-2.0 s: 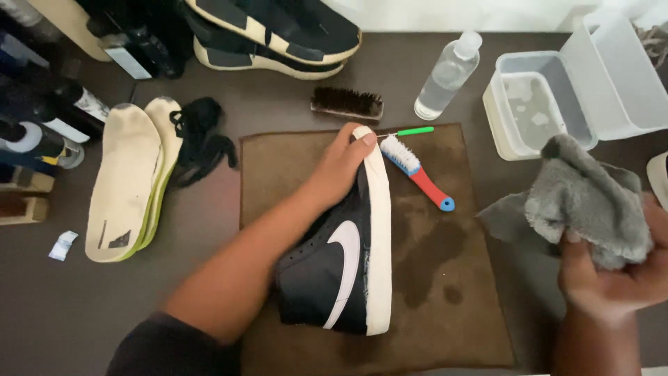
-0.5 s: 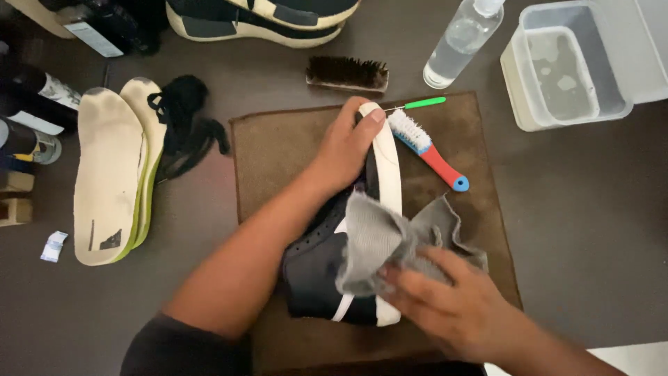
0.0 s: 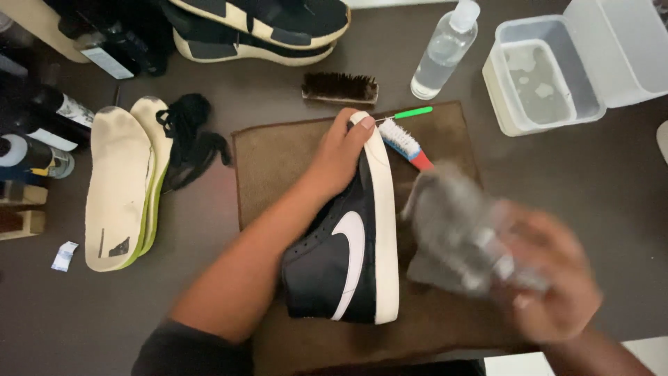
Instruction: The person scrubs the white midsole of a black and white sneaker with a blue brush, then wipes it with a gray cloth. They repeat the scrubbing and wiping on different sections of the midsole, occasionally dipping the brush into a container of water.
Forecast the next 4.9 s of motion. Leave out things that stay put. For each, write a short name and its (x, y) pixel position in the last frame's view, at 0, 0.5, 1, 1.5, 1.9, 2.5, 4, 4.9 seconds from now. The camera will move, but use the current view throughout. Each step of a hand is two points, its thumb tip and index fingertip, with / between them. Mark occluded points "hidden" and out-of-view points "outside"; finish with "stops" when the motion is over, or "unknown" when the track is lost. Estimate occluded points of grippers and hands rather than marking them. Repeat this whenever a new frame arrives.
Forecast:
gray cloth: (459, 232) (400, 99) (389, 199) (409, 307) (506, 221) (389, 165) (519, 174) (573, 173)
right hand: (508, 289)/(497, 248) (431, 112)/(446, 64) (381, 239)/(378, 210) (407, 353)/(396, 334) (544, 244)/(565, 172) (404, 208)/(375, 170) (515, 199)/(519, 169) (657, 197)/(655, 167)

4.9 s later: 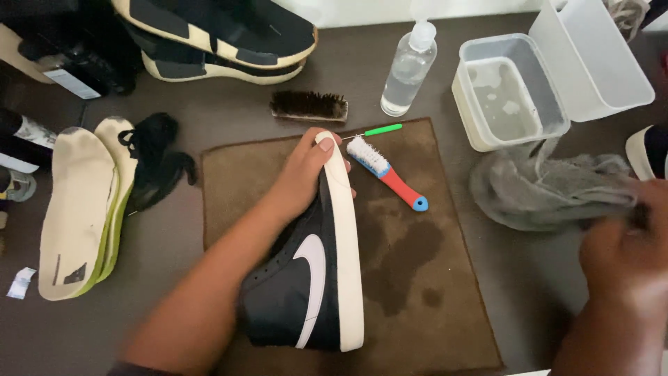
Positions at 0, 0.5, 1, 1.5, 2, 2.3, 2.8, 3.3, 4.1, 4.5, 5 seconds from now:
black and white high-top sneaker: (311, 263) (315, 266) (317, 265) (316, 264) (319, 259) (330, 206) (451, 192) (402, 243) (321, 236) (367, 261) (381, 260)
gray cloth: (543, 190) (489, 183) (490, 190) (488, 189) (526, 185) stops
blue and red scrub brush: (387, 173) (387, 173) (387, 173) (387, 173) (387, 173) (387, 173) (387, 173) (387, 173) (391, 153) (460, 122) (452, 124)
left hand: (329, 141)/(340, 147) (330, 143)/(338, 148) (329, 143)/(335, 152) (324, 141)/(336, 148) (323, 133)/(329, 140) (219, 103)/(229, 90) (333, 196)/(334, 144) (382, 252)/(379, 235) (288, 231)/(315, 201) (341, 236)/(368, 215) (361, 236)/(368, 211)
right hand: (622, 216)/(618, 186) (498, 200)/(496, 178) (504, 201)/(507, 161) (497, 207)/(507, 159) (413, 219)/(413, 193) (440, 270)/(429, 212) (542, 201)/(543, 161) (472, 212)/(475, 164) (405, 190)/(400, 158) (457, 152)/(462, 137) (470, 142)/(454, 136)

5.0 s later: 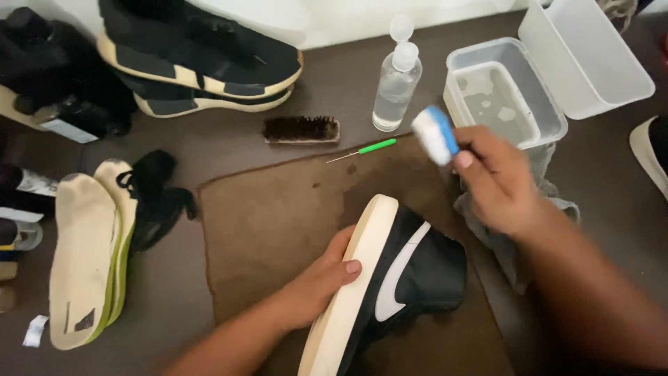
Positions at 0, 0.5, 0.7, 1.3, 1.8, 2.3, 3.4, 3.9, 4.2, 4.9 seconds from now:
black and white high-top sneaker: (381, 282) (375, 287) (378, 286) (384, 302) (379, 303) (383, 293) (390, 331) (383, 287) (384, 290) (383, 292)
blue and red scrub brush: (440, 141) (386, 236) (389, 215) (383, 267) (368, 268) (378, 220) (363, 324) (384, 206) (376, 214) (370, 226)
left hand: (357, 262)/(366, 230) (351, 245)/(354, 212) (351, 250)/(351, 216) (349, 251)/(366, 234) (348, 253)/(363, 226) (346, 255)/(355, 225) (343, 268)/(351, 228) (346, 260)/(345, 232) (349, 262)/(351, 225) (347, 261)/(357, 236)
right hand: (460, 158)/(444, 151) (373, 217)/(390, 213) (377, 194)/(395, 195) (356, 220)/(385, 224) (361, 204)/(386, 219) (373, 189)/(389, 203) (348, 240)/(371, 250) (375, 180)/(394, 191) (363, 185)/(383, 202) (360, 191)/(382, 202)

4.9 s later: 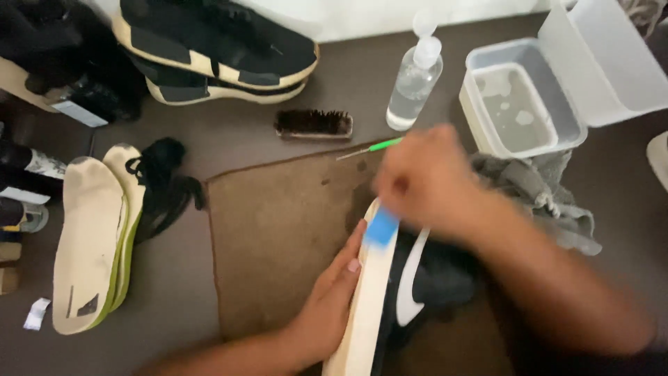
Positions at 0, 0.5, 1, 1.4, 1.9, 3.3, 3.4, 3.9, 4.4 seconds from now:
black and white high-top sneaker: (392, 292) (388, 301) (386, 310) (390, 338) (395, 288) (388, 326) (396, 295) (393, 315) (399, 292)
blue and red scrub brush: (384, 225) (390, 262) (385, 270) (392, 305) (395, 197) (390, 292) (396, 233) (390, 277) (402, 204)
left hand: (357, 259)/(367, 234) (355, 260)/(371, 239) (356, 261)/(364, 227) (357, 259)/(374, 248) (356, 256)/(358, 222) (356, 263)/(361, 229) (357, 262)/(363, 227) (357, 263)/(368, 236) (358, 264)/(362, 229)
right hand: (375, 188)/(397, 200) (366, 222)/(392, 226) (383, 203)/(393, 217) (357, 242)/(381, 248) (388, 170)/(405, 177) (358, 221)/(377, 236) (368, 197)/(395, 208) (370, 210)/(387, 224) (382, 182)/(401, 195)

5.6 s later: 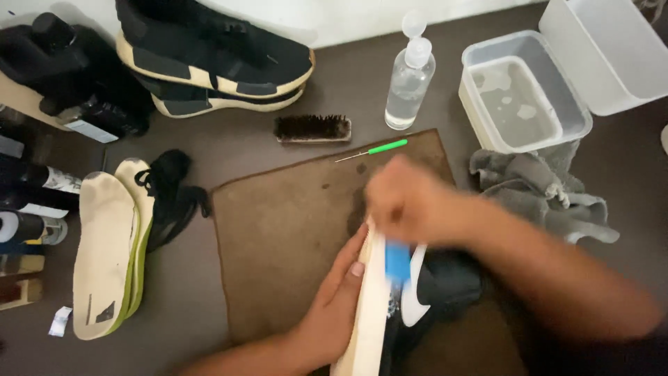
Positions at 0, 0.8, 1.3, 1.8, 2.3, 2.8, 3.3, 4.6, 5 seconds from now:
black and white high-top sneaker: (397, 303) (399, 297) (397, 307) (398, 300) (404, 293) (404, 315) (402, 290) (386, 301) (389, 299)
gray cloth: (538, 193) (538, 193) (538, 193) (538, 193) (538, 193) (538, 193) (538, 193) (538, 193) (517, 220)
blue and red scrub brush: (397, 259) (393, 226) (393, 261) (389, 253) (400, 223) (389, 293) (401, 209) (400, 174) (414, 177)
left hand: (357, 268)/(367, 236) (359, 267)/(364, 233) (361, 268)/(374, 238) (363, 268)/(371, 242) (361, 264)/(366, 232) (357, 267)/(366, 235) (357, 262)/(362, 230) (351, 263)/(360, 220) (353, 269)/(362, 224)
right hand: (371, 217)/(400, 225) (379, 189)/(400, 197) (366, 226)/(391, 231) (375, 211)/(394, 222) (379, 198)/(405, 206) (374, 229)/(391, 233) (390, 185)/(406, 197) (429, 171)/(421, 160) (491, 206)/(510, 178)

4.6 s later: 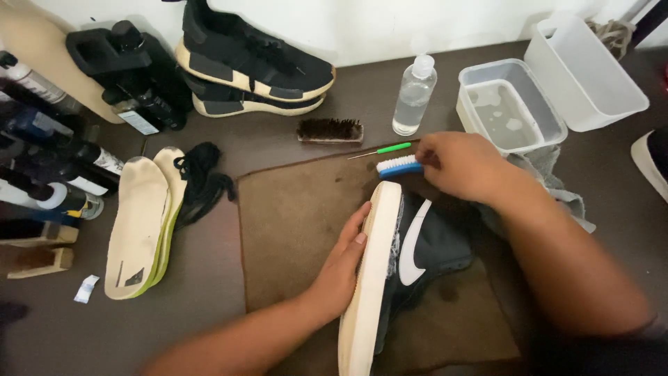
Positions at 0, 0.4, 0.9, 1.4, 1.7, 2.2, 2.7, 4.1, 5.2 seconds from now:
black and white high-top sneaker: (391, 272) (393, 269) (397, 273) (402, 278) (393, 284) (380, 286) (386, 284) (387, 290) (397, 288)
gray cloth: (543, 188) (505, 206) (536, 209) (413, 168) (412, 182) (426, 224) (432, 276) (412, 227) (506, 273)
blue and red scrub brush: (405, 166) (419, 166) stops
left hand: (362, 233)/(369, 204) (364, 238)/(371, 207) (370, 242)/(375, 209) (374, 255)/(375, 215) (374, 252)/(375, 212) stops
right hand: (430, 167)/(423, 158) (483, 195)/(499, 171) (548, 231)/(548, 190) (433, 194)/(408, 152) (423, 215)/(393, 186) (417, 269)/(396, 243) (415, 347)/(395, 313) (411, 262)/(403, 216) (530, 321)/(519, 265)

